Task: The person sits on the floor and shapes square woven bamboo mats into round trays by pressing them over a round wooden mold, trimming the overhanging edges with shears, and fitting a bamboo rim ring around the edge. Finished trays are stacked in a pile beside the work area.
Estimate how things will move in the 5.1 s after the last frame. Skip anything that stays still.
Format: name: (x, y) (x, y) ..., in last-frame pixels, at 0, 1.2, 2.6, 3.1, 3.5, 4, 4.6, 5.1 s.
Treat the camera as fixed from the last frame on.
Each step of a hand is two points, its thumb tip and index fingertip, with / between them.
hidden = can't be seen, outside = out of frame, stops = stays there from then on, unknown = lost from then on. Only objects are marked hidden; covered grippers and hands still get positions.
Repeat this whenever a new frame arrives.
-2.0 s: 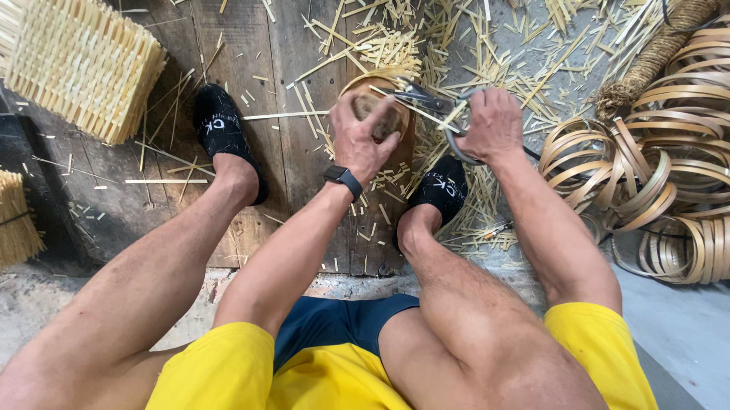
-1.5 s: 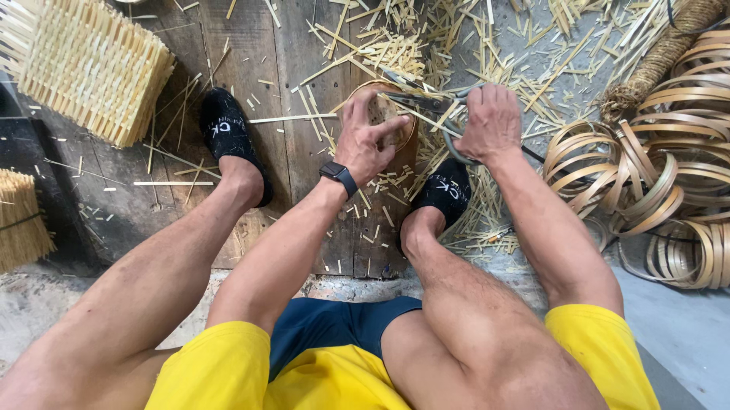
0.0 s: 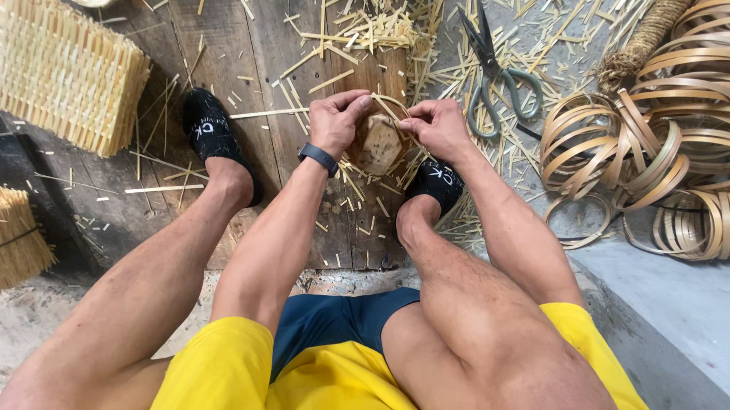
round wooden mold with handle: (379, 139) (389, 140) (366, 99) (370, 98) hidden hidden hidden hidden
round woven bamboo tray: (378, 128) (386, 90) hidden hidden hidden hidden hidden hidden
woven bamboo mat: (63, 71) (63, 71) (63, 71) (51, 44) (318, 81) (349, 106) (364, 119) (338, 110)
left hand: (368, 98)/(367, 91) (379, 90)/(376, 78) (286, 61)/(272, 45) (50, 38)/(43, 27) (320, 132)/(329, 109) (329, 114)/(321, 107) (332, 126)/(318, 112) (290, 96)/(249, 77)
right hand: (401, 124)/(402, 119) (392, 111)/(380, 112) (396, 98)/(395, 87) (465, 59)/(458, 59) (437, 75)/(421, 76) (397, 113)/(406, 104) (419, 118)/(429, 108) (643, 167)/(643, 177)

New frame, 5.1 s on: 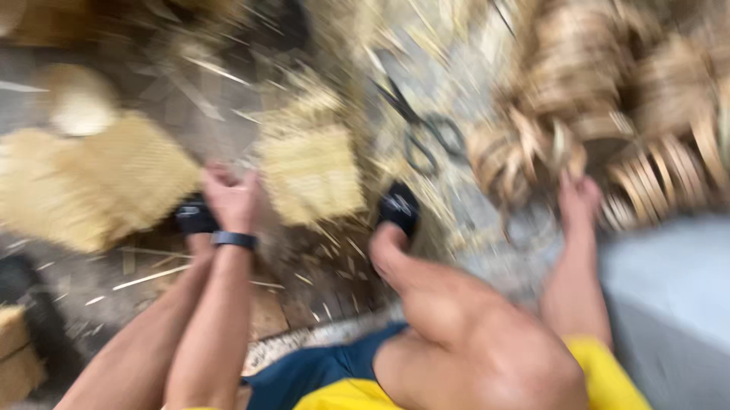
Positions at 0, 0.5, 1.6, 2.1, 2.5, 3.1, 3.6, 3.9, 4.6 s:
bamboo rim ring: hidden hidden (341, 122) (354, 165) (332, 154) (242, 102) (296, 169) (309, 157) (320, 165)
left hand: (257, 171)/(221, 163) (243, 127)/(200, 118) (298, 91)/(310, 104) (302, 95)/(318, 116) (243, 53)/(279, 131) (168, 96)/(201, 90) (243, 111)/(242, 138) (263, 141)/(264, 143) (285, 167)/(281, 163)
right hand: (563, 169)/(567, 178) (524, 130)/(529, 130) (504, 119)/(519, 91) (336, 108)/(324, 90) (296, 125)/(295, 115) (325, 56)/(302, 85) (318, 100)/(334, 129) (343, 138)/(347, 133) (350, 153)/(352, 147)

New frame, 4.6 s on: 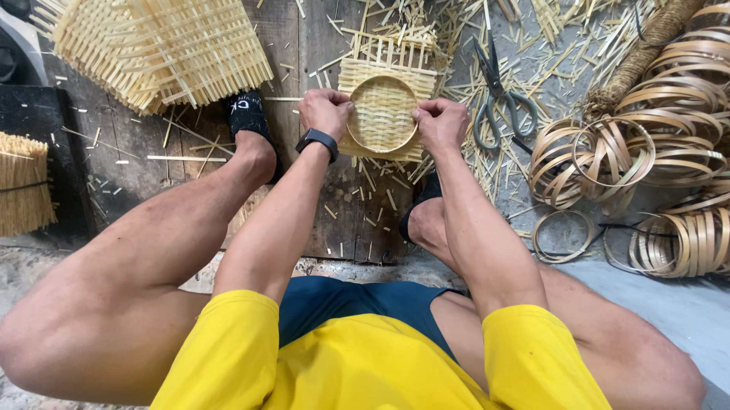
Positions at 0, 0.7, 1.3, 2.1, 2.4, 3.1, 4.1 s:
large metal shears: (497, 97) (497, 97) (497, 97) (497, 97) (497, 97) (497, 97) (488, 116)
woven bamboo mat: (384, 105) (376, 94) (373, 84) (381, 84) (380, 92) (391, 106) (412, 71)
bamboo rim ring: (383, 114) (390, 97) (388, 99) hidden hidden hidden hidden
left hand: (348, 103)/(346, 98) (353, 84)/(350, 77) (358, 83)/(351, 78) (400, 65)/(403, 67) (400, 68)/(397, 68) (396, 86)/(397, 67) (403, 133)/(411, 97)
right hand: (417, 111)/(421, 106) (420, 91)/(427, 84) (417, 92)/(423, 85) (383, 137)/(379, 147) (421, 94)/(423, 102) (551, 57)/(560, 54) (481, 149)/(488, 139)

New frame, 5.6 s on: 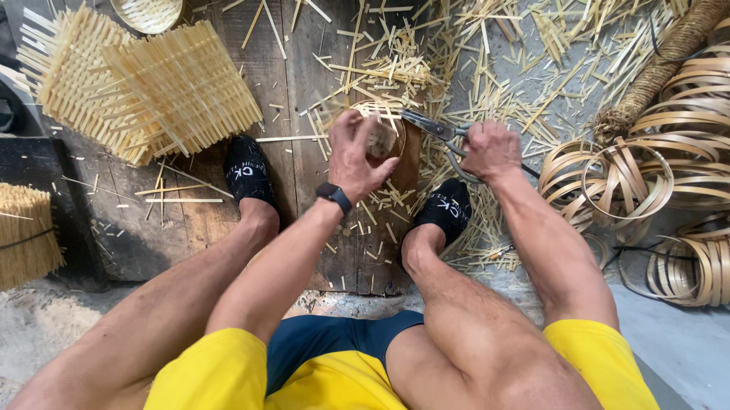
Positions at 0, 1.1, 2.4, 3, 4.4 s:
large metal shears: (449, 134) (442, 128) (445, 128) (441, 129) (510, 115)
round wooden mold with handle: (379, 137) (384, 137) (381, 141) (385, 137) (393, 159)
woven bamboo mat: (376, 132) (382, 134) (383, 137) (385, 136) (393, 156)
left hand: (388, 162)/(378, 120) (392, 164)/(389, 115) (394, 169)/(398, 137) (387, 168)/(403, 149) (387, 122)/(384, 118)
right hand: (468, 137)/(478, 140) (457, 144)/(479, 132) (459, 144)/(478, 129) (457, 144)/(474, 132) (418, 148)/(419, 149)

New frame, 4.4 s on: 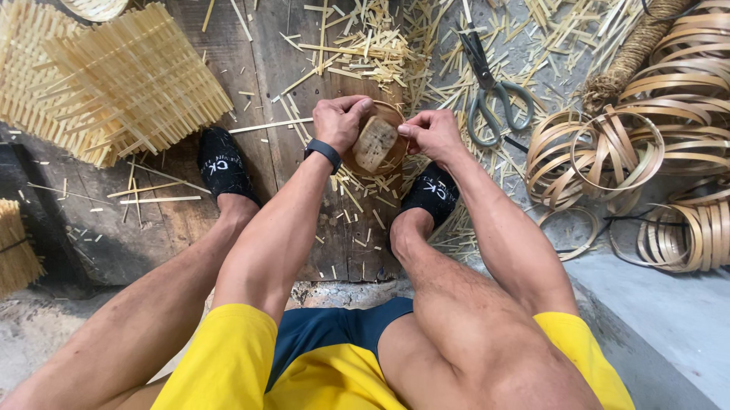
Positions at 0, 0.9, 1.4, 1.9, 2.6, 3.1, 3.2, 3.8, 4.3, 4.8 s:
round wooden mold with handle: (375, 140) (367, 139) (382, 149) (408, 135) (397, 134) (369, 108) (367, 106) (368, 110) (360, 129) (360, 130)
woven bamboo mat: (375, 137) (367, 136) (374, 146) (344, 111) hidden hidden hidden hidden hidden hidden
woven bamboo mat: (146, 77) (146, 77) (146, 77) (146, 77) (146, 77) (146, 77) (128, 59) (174, 41) (185, 51) (204, 33)
left hand: (367, 100)/(364, 96) (347, 148)/(348, 147) (365, 119)/(366, 114) (306, 69)/(317, 97) (345, 60)/(356, 91) (231, 74)/(197, 63) (174, 72)/(102, 67) (186, 97)/(172, 117) (177, 94)/(172, 110) (192, 82)/(187, 81)
right hand: (401, 126)/(403, 127) (400, 141)/(401, 152) (375, 148)/(391, 140) (430, 133)/(417, 121) (420, 127)/(408, 113) (392, 110)/(387, 103) (391, 109)/(385, 102) (389, 119)/(389, 118) (380, 136)/(382, 131) (381, 137)/(382, 129)

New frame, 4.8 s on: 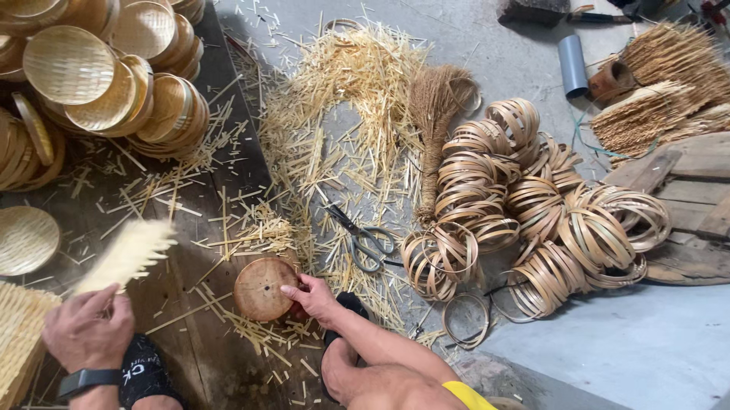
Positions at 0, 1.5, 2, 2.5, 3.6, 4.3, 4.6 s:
woven bamboo mat: (128, 256) (266, 275) (266, 283) stops
bamboo rim ring: hidden hidden hidden hidden (227, 277) (247, 300) (233, 282)
left hand: (111, 297)/(106, 297) (242, 294)/(233, 290) (233, 307)/(212, 296) (211, 288)/(185, 277) (167, 260)/(207, 264) (197, 259)/(198, 290) (176, 261)/(187, 275)
right hand: (283, 288)/(284, 284) (293, 268)/(300, 260) (368, 252)/(376, 244) (456, 230)/(463, 226) (263, 246)/(262, 250) (278, 244)/(270, 272) (278, 263)/(274, 255)

